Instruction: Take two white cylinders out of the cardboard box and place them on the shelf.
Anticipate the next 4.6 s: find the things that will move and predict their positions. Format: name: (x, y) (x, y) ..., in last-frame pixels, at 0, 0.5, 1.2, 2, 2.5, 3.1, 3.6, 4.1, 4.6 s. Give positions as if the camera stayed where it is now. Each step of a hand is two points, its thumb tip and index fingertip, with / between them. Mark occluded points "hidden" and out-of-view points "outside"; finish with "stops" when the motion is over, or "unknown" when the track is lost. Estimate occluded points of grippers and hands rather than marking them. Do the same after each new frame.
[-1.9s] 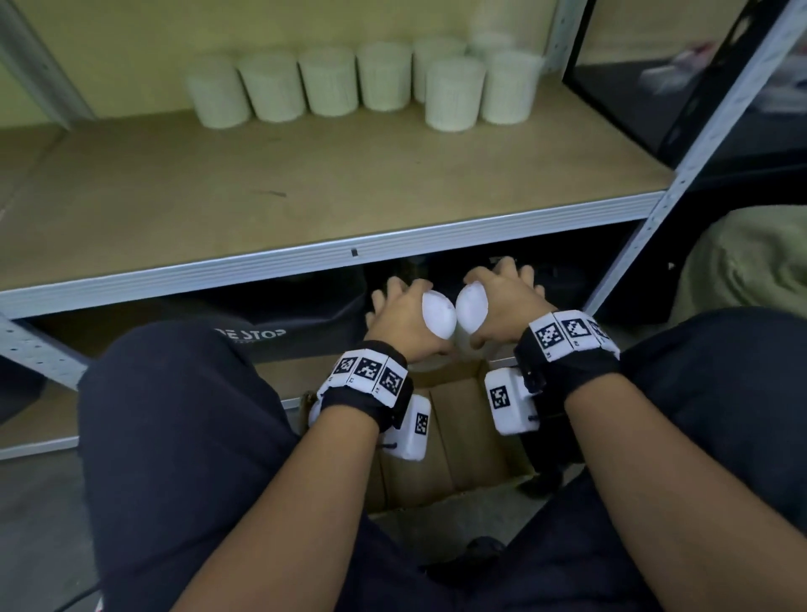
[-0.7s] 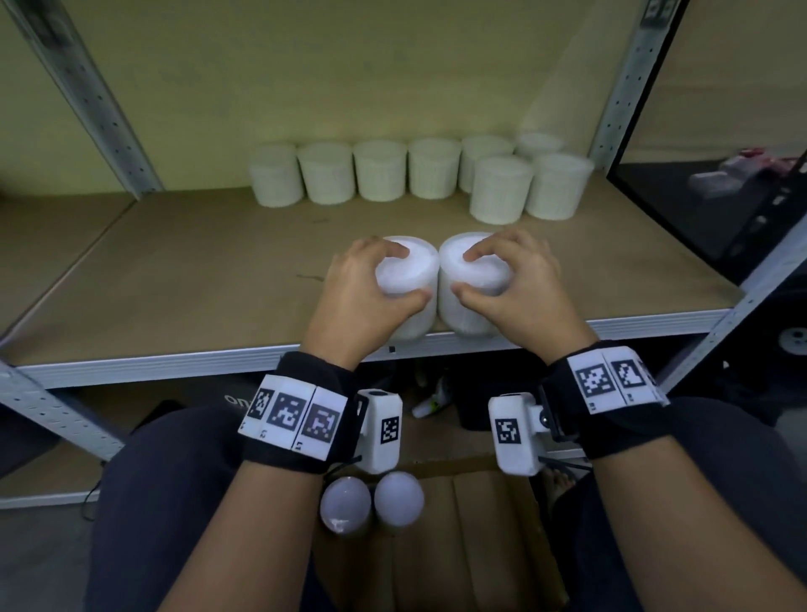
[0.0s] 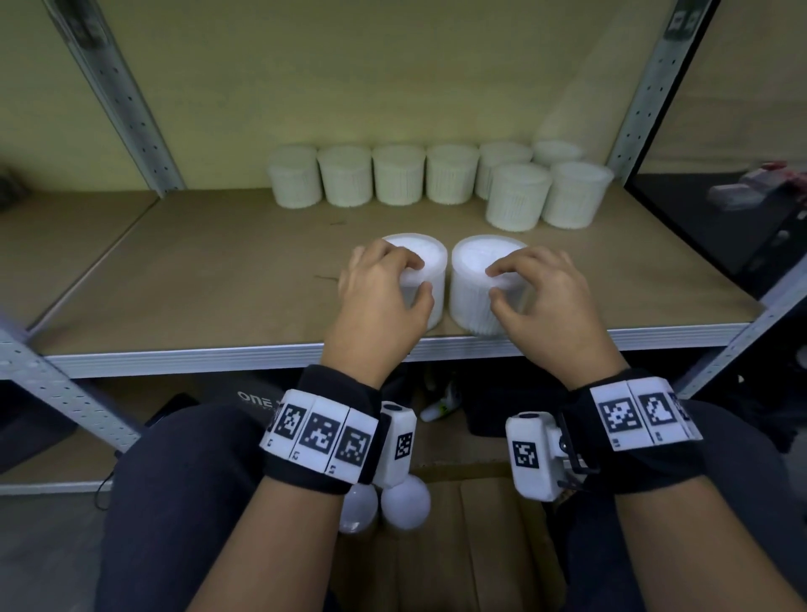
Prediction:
white cylinder tub: (417, 280) (410, 276) (412, 239) (412, 203) (404, 202) stops
white cylinder tub: (485, 284) (477, 277) (464, 238) (457, 203) stops
white cylinder tub: (357, 510) (357, 510) (357, 510) (357, 510) (357, 510) (357, 510) (364, 499) (366, 499) (372, 477)
white cylinder tub: (406, 503) (406, 503) (406, 503) (406, 503) (406, 503) (406, 503) (398, 497) (398, 501) (405, 476)
left hand: (425, 278)/(420, 263) (415, 268)/(419, 257) (409, 221)/(415, 216) (400, 184)/(411, 180) (403, 244)/(393, 211) (361, 472)/(358, 446) (365, 516)/(364, 483) (373, 531)/(367, 483) (375, 506)/(371, 453)
right hand: (496, 290)/(490, 277) (485, 280)/(479, 266) (471, 230)/(468, 219) (467, 189)/(462, 182) (446, 228)/(450, 208) (398, 464)/(401, 445) (398, 530)/(398, 479) (395, 535)/(389, 485) (406, 507)/(398, 459)

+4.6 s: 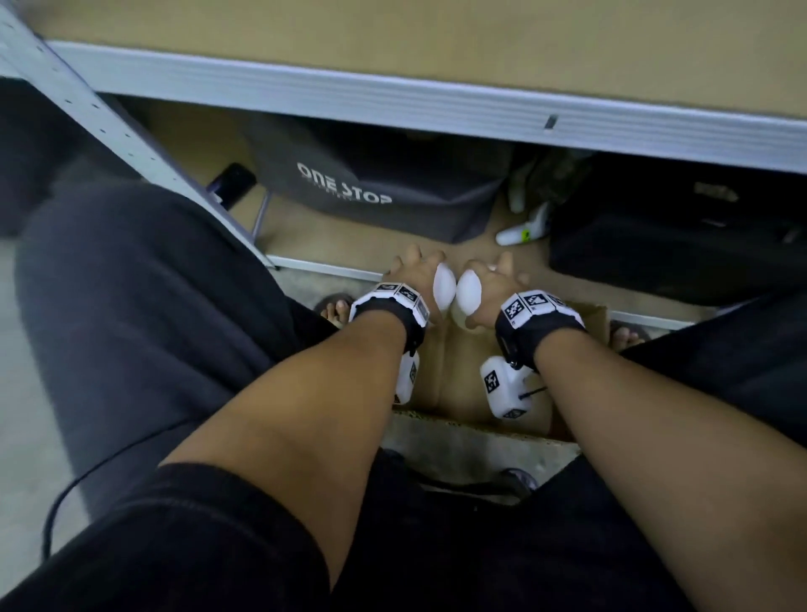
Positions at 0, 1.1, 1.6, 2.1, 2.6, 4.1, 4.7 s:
white cylinder tub: (439, 289) (566, 25) outside outside outside outside outside
white cylinder tub: (473, 295) (730, 26) (693, 2) outside outside outside outside
left hand: (438, 316)/(441, 265) (622, 57)/outside outside outside outside outside outside
right hand: (470, 324)/(469, 277) (711, 69)/outside outside outside outside outside outside

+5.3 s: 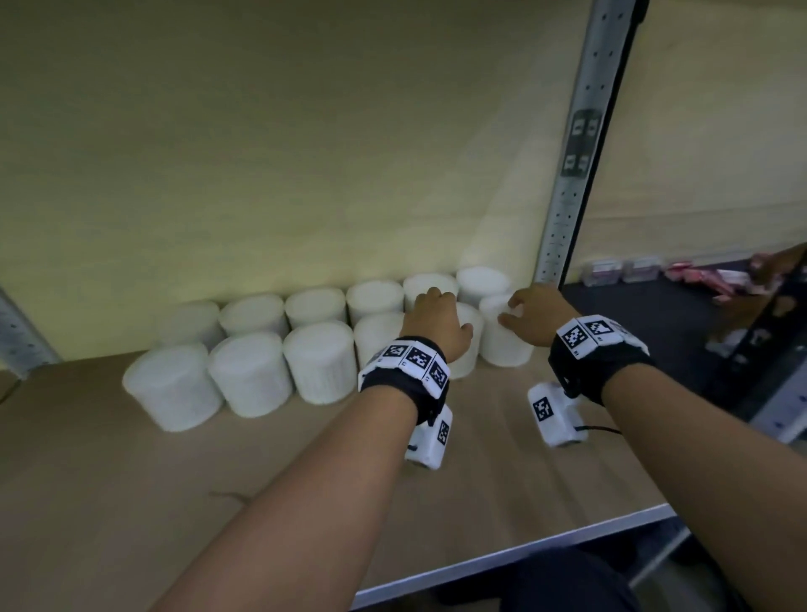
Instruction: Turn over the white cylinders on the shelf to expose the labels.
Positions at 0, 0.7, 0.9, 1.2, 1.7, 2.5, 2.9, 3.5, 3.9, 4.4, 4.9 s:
right hand: (499, 314)/(514, 303) (508, 320)/(507, 305) (527, 315)/(500, 307) (495, 314)/(515, 303) (502, 318)/(505, 301) (493, 318)/(513, 301) (523, 316)/(498, 302) (503, 320)/(514, 301) (529, 313)/(495, 304) (528, 318)/(494, 306) (530, 316)/(503, 298)

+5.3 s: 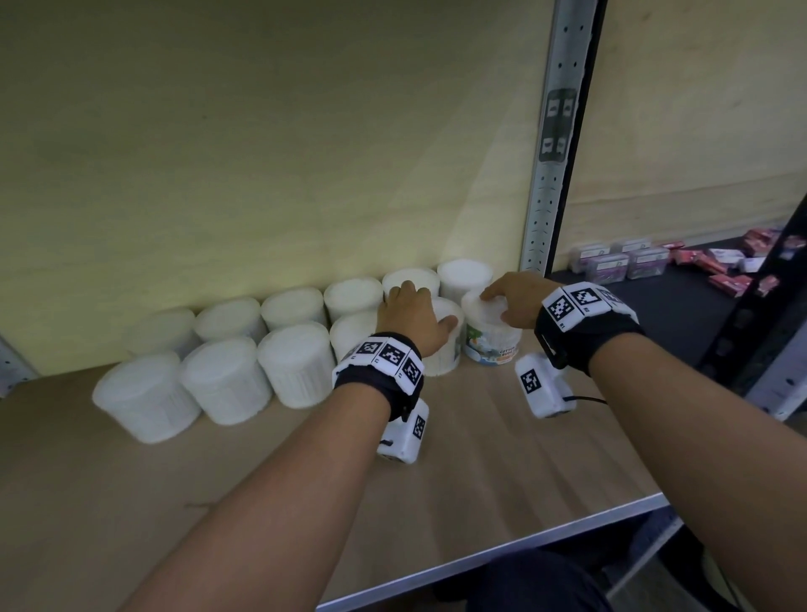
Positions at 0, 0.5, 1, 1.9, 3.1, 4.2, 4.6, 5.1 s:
white cylinder tub: (353, 337) (353, 337) (353, 337) (353, 337) (353, 337) (353, 337) (353, 337) (365, 350)
white cylinder tub: (435, 338) (435, 340) (434, 339) (436, 339) (472, 417) (498, 466) (487, 472) (487, 472)
white cylinder tub: (490, 327) (490, 327) (491, 328) (491, 327) (552, 413) (587, 459) (564, 424) (564, 424)
left hand: (453, 315)/(426, 300) (425, 325)/(447, 301) (455, 315)/(429, 301) (450, 323)/(440, 303) (501, 404)/(484, 376) (535, 440)/(506, 401) (397, 387)/(386, 357) (300, 345)/(290, 320)
right hand: (507, 309)/(483, 290) (510, 309)/(484, 290) (510, 309)/(484, 290) (510, 310)/(483, 291) (571, 388)/(538, 352) (605, 428)/(553, 392) (463, 377)/(457, 341) (341, 332)/(358, 303)

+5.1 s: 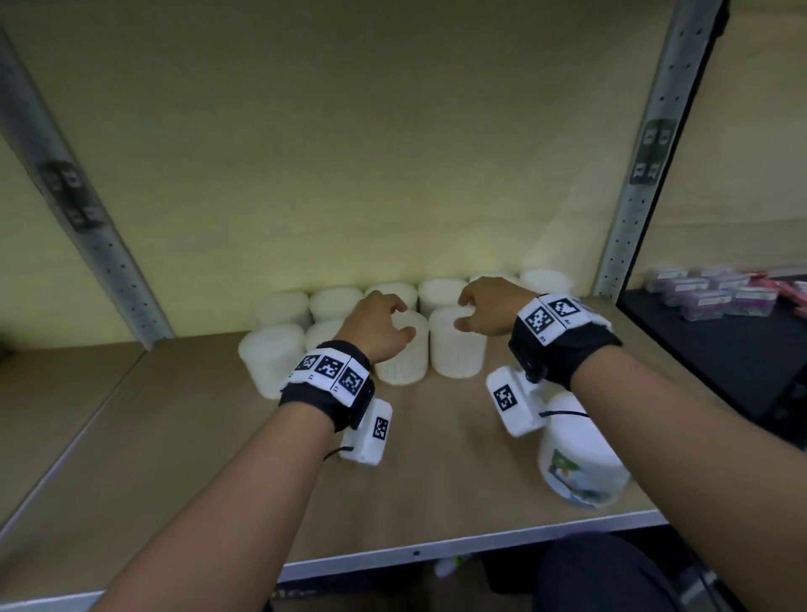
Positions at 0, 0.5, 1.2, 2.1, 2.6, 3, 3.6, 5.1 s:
right hand: (453, 321)/(462, 298) (447, 333)/(465, 314) (455, 320)/(452, 301) (467, 323)/(443, 310) (445, 324)/(463, 307) (467, 323)/(440, 311) (443, 328)/(468, 313) (467, 327)/(445, 305)

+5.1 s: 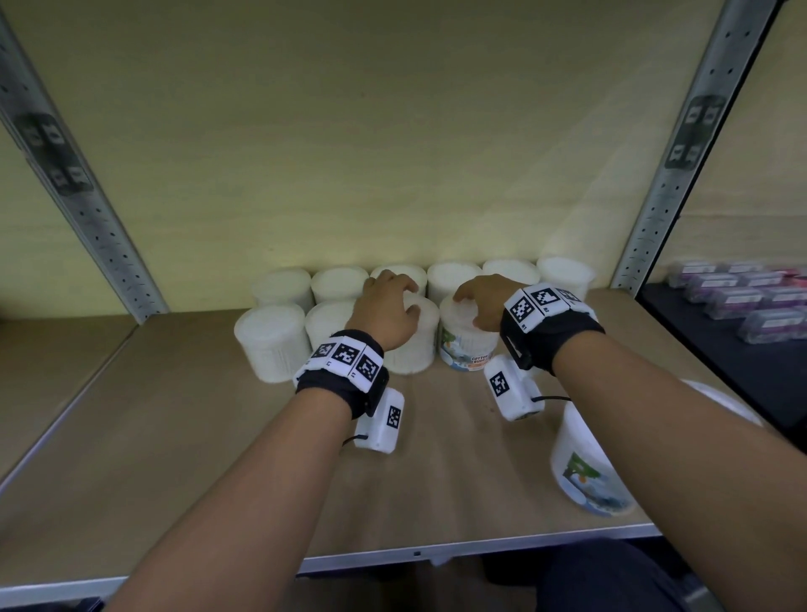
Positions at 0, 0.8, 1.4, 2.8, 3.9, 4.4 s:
white cylinder tub: (410, 337) (411, 338) (410, 336) (411, 340) (418, 472) (426, 482)
white cylinder tub: (468, 333) (468, 334) (468, 333) (469, 338) (508, 463) (517, 474)
left hand: (413, 306)/(413, 287) (402, 324)/(427, 295) (427, 317)/(412, 295) (426, 327)/(414, 307) (447, 452)/(429, 417) (458, 465)/(440, 428)
right hand: (479, 314)/(456, 290) (480, 313)/(457, 289) (480, 316)/(458, 292) (482, 322)/(461, 297) (510, 447)/(490, 395) (522, 464)/(499, 409)

